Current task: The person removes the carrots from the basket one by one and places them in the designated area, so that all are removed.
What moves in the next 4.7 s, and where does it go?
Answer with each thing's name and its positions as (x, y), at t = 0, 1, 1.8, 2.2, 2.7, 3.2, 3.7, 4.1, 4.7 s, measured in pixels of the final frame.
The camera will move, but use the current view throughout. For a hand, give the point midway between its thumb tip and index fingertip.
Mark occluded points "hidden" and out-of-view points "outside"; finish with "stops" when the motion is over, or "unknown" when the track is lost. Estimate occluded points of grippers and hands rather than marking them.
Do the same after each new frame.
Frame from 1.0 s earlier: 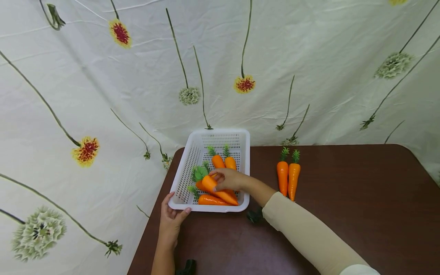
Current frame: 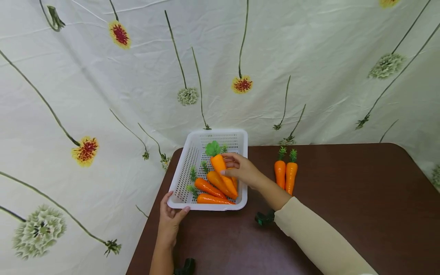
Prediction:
light orange toy carrot with broad leaves: (223, 173) (262, 166) (292, 172) (301, 176) (302, 180) (298, 179) stops
right hand: (212, 163) (254, 156) (286, 161) (297, 166) (299, 171) (298, 174) (297, 174) (294, 174) (293, 172)

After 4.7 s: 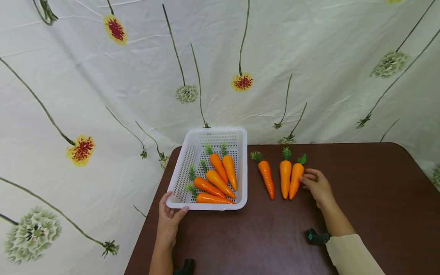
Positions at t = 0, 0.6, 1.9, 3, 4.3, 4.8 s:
right hand: (293, 172) (276, 168) (227, 179) (199, 193) (195, 200) (193, 200)

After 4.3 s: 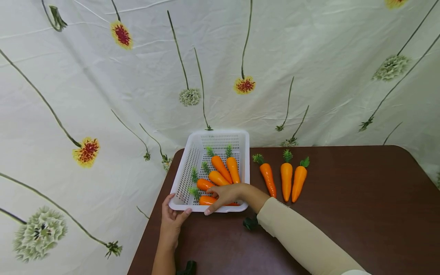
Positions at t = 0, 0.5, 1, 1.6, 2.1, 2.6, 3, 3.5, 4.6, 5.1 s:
dark orange toy carrot: (211, 201) (210, 200) (209, 200) (208, 196) (209, 189) (213, 180) (217, 175) (232, 172) (282, 169) (303, 175)
right hand: (197, 201) (196, 202) (195, 198) (196, 191) (197, 184) (202, 172) (208, 167) (223, 165) (275, 161) (296, 167)

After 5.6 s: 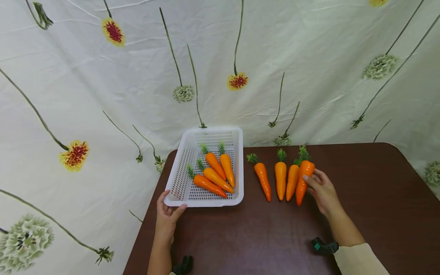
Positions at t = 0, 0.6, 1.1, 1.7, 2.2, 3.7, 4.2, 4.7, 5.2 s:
dark orange toy carrot: (303, 180) (304, 184) (298, 179) (293, 177) stops
right hand: (297, 171) (298, 174) (294, 174) (289, 173) (290, 171) (255, 168) (239, 170) (225, 173) (211, 178)

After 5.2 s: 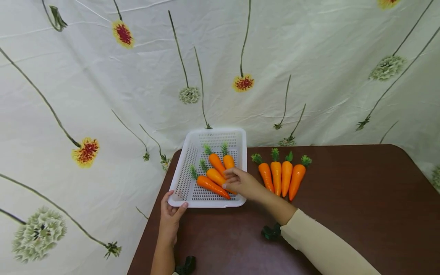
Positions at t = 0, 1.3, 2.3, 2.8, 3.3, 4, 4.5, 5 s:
dark orange toy carrot: (212, 186) (209, 184) (205, 192) (203, 194) (202, 192) (201, 186) (200, 181) (203, 173)
right hand: (214, 179) (197, 184) (194, 190) (194, 193) (195, 192) (195, 186) (195, 180) (197, 173)

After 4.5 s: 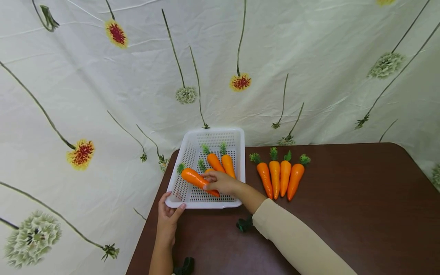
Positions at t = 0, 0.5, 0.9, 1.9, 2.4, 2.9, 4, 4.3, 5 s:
dark orange toy carrot: (198, 181) (200, 173) (203, 168) (226, 161) (243, 160) (258, 161) (292, 172) (299, 175) (307, 181)
right hand: (192, 181) (194, 174) (198, 169) (222, 163) (238, 162) (252, 163) (285, 173) (291, 176) (299, 181)

